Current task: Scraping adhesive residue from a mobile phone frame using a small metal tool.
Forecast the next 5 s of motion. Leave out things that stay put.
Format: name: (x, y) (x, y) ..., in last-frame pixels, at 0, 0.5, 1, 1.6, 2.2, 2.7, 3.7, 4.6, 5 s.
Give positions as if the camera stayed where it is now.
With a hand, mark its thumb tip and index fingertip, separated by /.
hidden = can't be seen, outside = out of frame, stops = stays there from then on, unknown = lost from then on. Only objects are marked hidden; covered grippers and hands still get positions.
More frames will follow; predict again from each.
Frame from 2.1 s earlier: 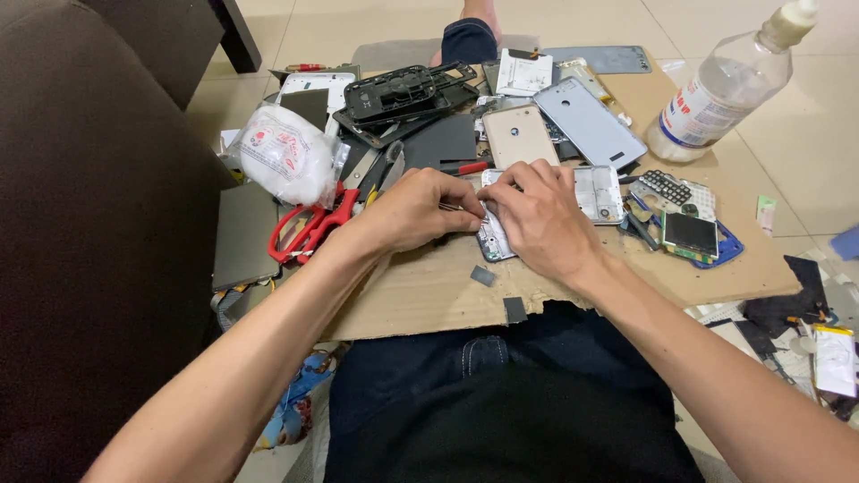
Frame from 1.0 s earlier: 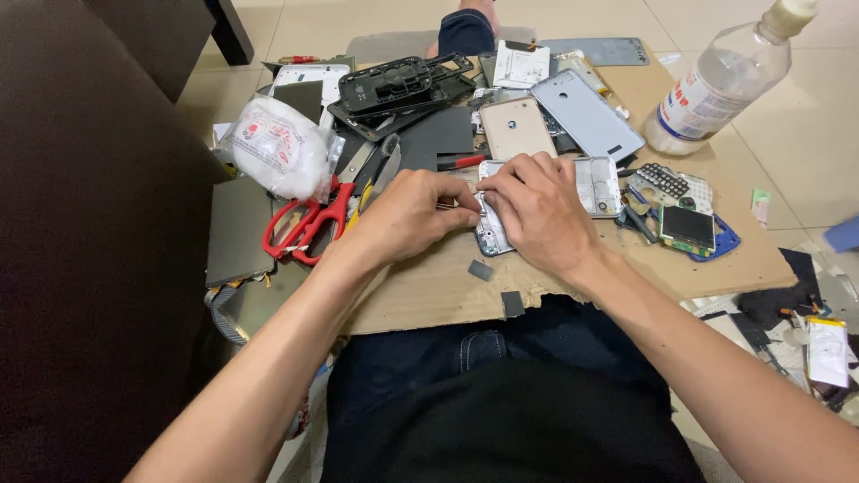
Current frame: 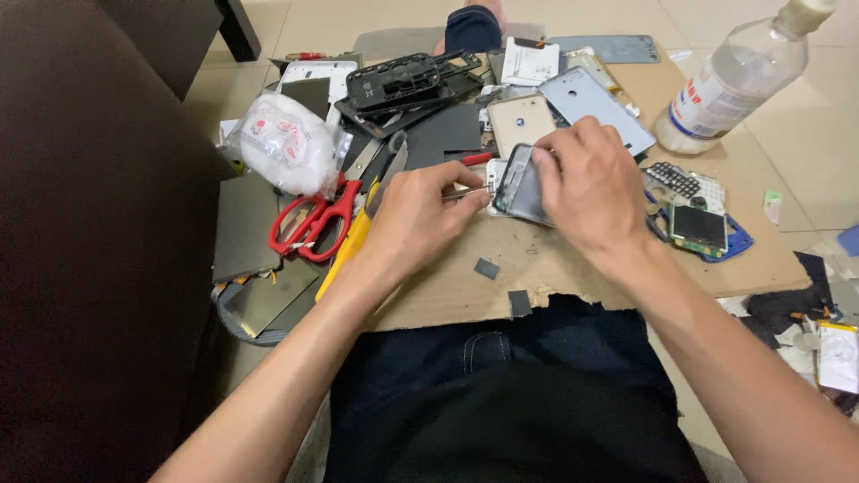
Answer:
small metal tweezers: (463, 193) (488, 207) (483, 215) (485, 212) (455, 213) (475, 216) (485, 219) (480, 215) (478, 214)
dark-edged silver phone frame: (544, 192) (556, 240) (543, 238) (523, 244) (530, 220) (541, 218) stops
white phone chassis: (553, 185) (553, 185) (552, 201) (551, 207) (543, 200) (553, 201) stops
left hand: (479, 198)/(478, 186) (495, 213)/(499, 198) (491, 219)/(496, 206) (494, 216)/(497, 208) (472, 216)/(480, 205) (485, 219)/(492, 212) (492, 225)/(505, 221) (515, 230)/(526, 229) (494, 221)/(496, 214)
right hand: (541, 151)/(545, 151) (552, 201)/(528, 183) (539, 201)/(516, 187) (537, 212)/(512, 189) (530, 179)/(501, 176) (506, 191)/(505, 189) (510, 196)/(509, 194) (518, 196)/(512, 196) (510, 195)/(510, 194)

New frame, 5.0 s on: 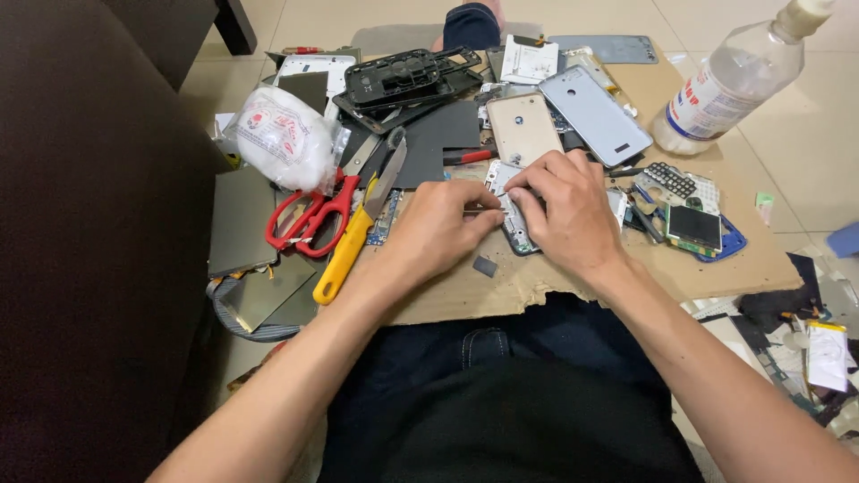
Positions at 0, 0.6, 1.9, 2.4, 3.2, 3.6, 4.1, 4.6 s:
small metal tweezers: (479, 209) (494, 210) (462, 196) (486, 216) (482, 218) (478, 214) (458, 181) (471, 192)
left hand: (496, 216)/(497, 210) (503, 222)/(507, 219) (486, 191)/(491, 197) (496, 229)/(504, 213) (498, 228)/(496, 215) (492, 218)/(492, 214) (477, 189)/(471, 176) (487, 199)/(481, 187)
right hand: (511, 191)/(511, 190) (510, 189)/(509, 189) (529, 167)/(531, 168) (524, 170)/(524, 173) (525, 168)/(524, 171) (520, 166)/(519, 166) (505, 181)/(503, 181) (503, 185)/(498, 186)

